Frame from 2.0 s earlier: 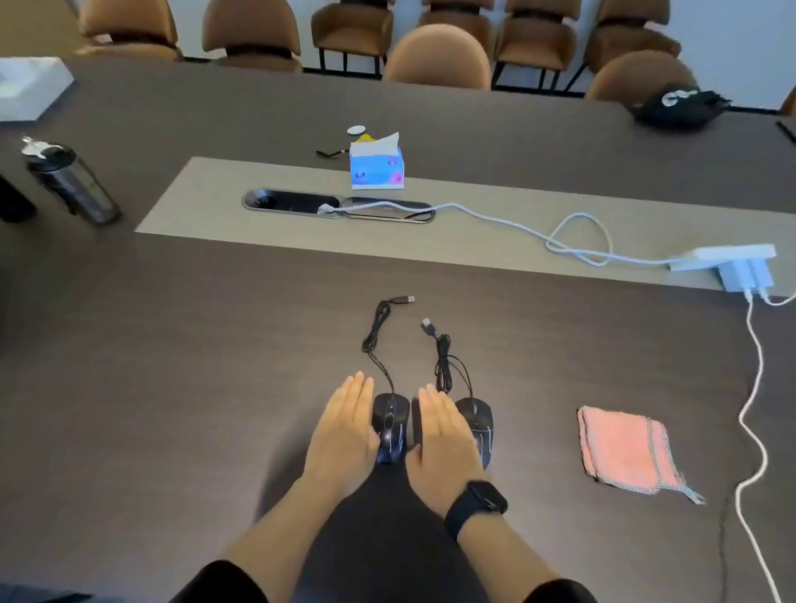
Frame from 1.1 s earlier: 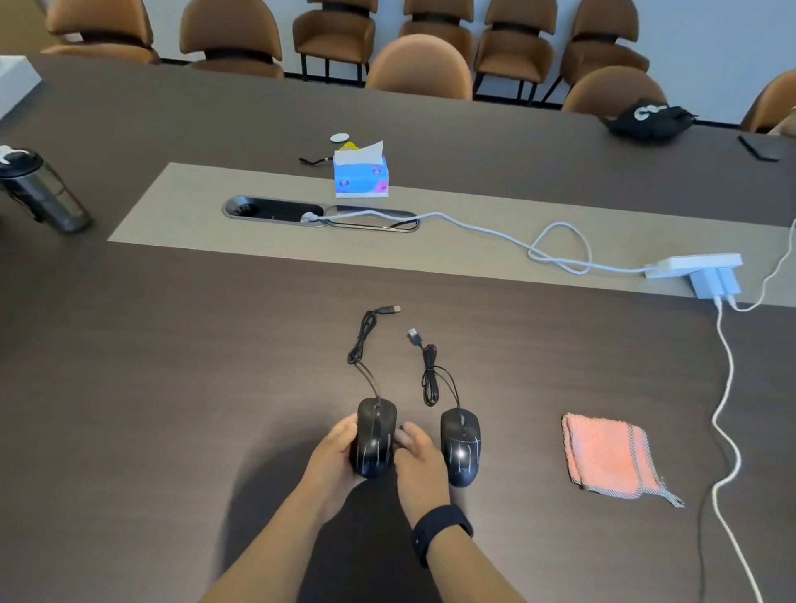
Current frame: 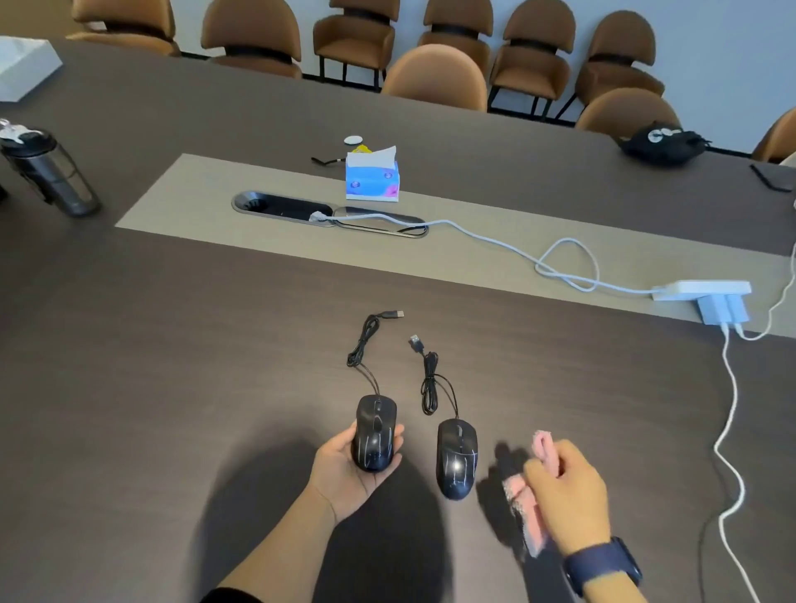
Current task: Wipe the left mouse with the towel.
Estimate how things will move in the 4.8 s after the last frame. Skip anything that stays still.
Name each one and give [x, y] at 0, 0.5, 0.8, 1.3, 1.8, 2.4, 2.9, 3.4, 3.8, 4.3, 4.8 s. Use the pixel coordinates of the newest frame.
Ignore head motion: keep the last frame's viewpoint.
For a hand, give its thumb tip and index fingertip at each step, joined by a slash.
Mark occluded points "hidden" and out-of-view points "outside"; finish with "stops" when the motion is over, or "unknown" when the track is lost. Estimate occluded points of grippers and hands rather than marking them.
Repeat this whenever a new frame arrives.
black wired mouse: [374, 433] [364, 426] [374, 421] [369, 428] [372, 430] [371, 432] [371, 435] [369, 434] [369, 431] [368, 433] [345, 414]
pink towel: [531, 495] [358, 440] [355, 462] [365, 436] [363, 504] [371, 474] [397, 423] [384, 456] [378, 484] [377, 502] [439, 518]
left hand: [359, 427]/[388, 425] [368, 439]/[380, 437] [362, 426]/[394, 427] [360, 432]/[388, 425] [360, 427]/[394, 432] [359, 428]/[391, 429] [362, 429]/[387, 427] [360, 428]/[390, 425] [358, 428]/[391, 427] [357, 428]/[390, 427] [333, 405]/[356, 401]
right hand: [524, 463]/[539, 482] [373, 443]/[365, 436] [362, 481]/[364, 477] [375, 442]/[368, 441] [360, 480]/[359, 477] [370, 462]/[373, 459] [397, 391]/[393, 396] [379, 426]/[404, 452] [368, 462]/[394, 484] [377, 480]/[386, 499] [426, 494]/[420, 488]

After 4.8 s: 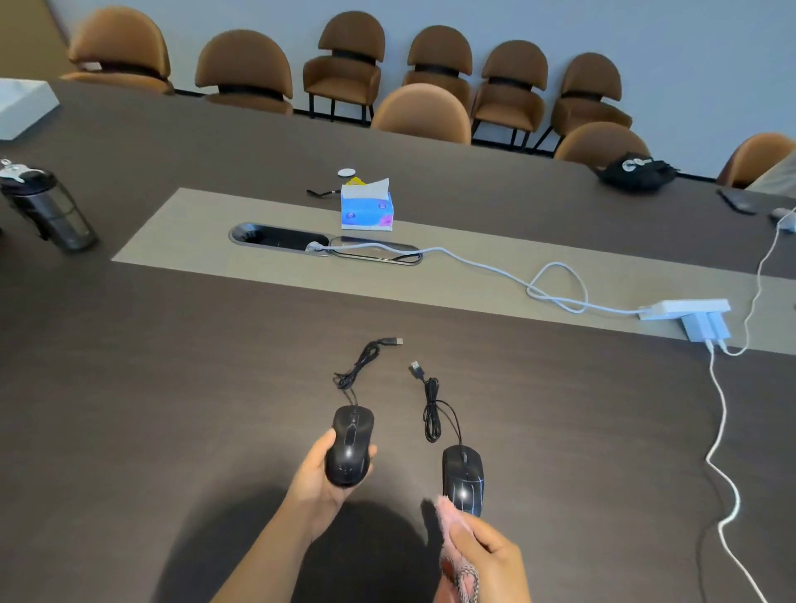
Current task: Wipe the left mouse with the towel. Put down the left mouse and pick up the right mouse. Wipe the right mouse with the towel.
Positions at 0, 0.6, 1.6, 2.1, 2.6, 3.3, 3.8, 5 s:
black wired mouse: [350, 445] [345, 450] [338, 458] stops
black wired mouse: [463, 480] [463, 480] [463, 480] [462, 481] [463, 470] [457, 472] [457, 470] [451, 463]
pink towel: [455, 550] [462, 574] [501, 513] [490, 510] [459, 444] [478, 467] [479, 493] [469, 492]
left hand: [337, 436]/[359, 431] [335, 435]/[345, 449] [434, 487]/[444, 494] [444, 455]/[466, 470] [457, 442]/[480, 441] [444, 449]/[475, 448] [442, 450]/[478, 460] [443, 442]/[475, 449]
right hand: [438, 526]/[432, 519] [450, 526]/[442, 507] [494, 467]/[486, 459] [485, 468]/[476, 454] [465, 448]/[444, 438] [471, 453]/[460, 447] [477, 504]/[468, 499] [465, 476]/[468, 491]

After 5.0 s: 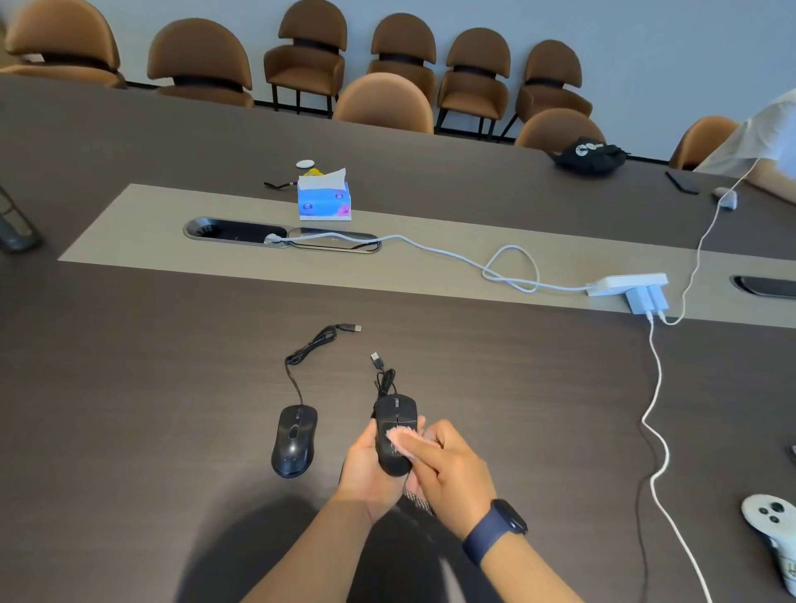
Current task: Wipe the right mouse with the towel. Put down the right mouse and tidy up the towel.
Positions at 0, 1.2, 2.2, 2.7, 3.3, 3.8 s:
black wired mouse: [394, 434] [400, 434] [398, 453] [406, 468] stops
pink towel: [408, 458] [429, 517] [473, 469] [468, 464] [487, 459] [526, 469]
left hand: [390, 417]/[422, 422] [383, 414]/[417, 419] [378, 433]/[370, 449] [432, 428]/[435, 403] [470, 439]/[472, 445] [488, 508]/[508, 485]
right hand: [403, 443]/[409, 458] [422, 472]/[428, 504] [480, 443]/[471, 438] [479, 430]/[466, 429] [515, 430]/[511, 422] [553, 456]/[548, 424]

